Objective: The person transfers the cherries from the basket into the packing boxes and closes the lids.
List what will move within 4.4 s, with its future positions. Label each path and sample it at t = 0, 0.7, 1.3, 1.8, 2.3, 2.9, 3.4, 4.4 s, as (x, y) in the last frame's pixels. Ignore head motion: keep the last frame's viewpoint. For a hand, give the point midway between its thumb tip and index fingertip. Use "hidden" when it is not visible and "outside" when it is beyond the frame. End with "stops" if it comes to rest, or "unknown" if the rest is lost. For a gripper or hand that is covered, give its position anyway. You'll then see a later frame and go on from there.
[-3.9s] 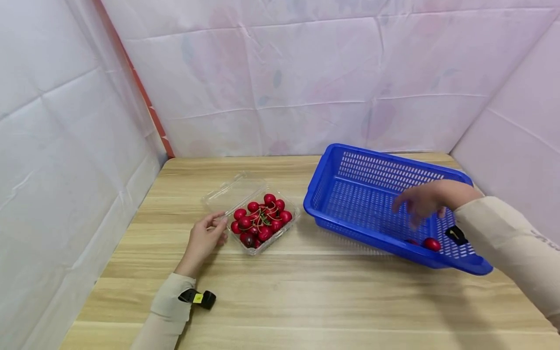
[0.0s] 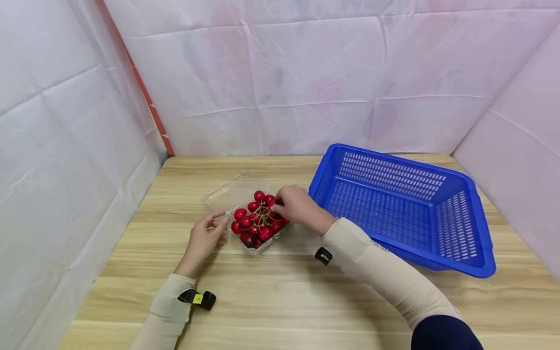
clear plastic clamshell box: (251, 216) (251, 216) (250, 216) (242, 214) (245, 213) (248, 219) (250, 225) (252, 227)
left hand: (233, 217) (233, 217) (228, 213) (215, 208) (211, 204) (208, 203) (217, 228) (233, 263)
right hand: (281, 211) (271, 209) (270, 203) (272, 191) (280, 172) (280, 174) (291, 219) (300, 232)

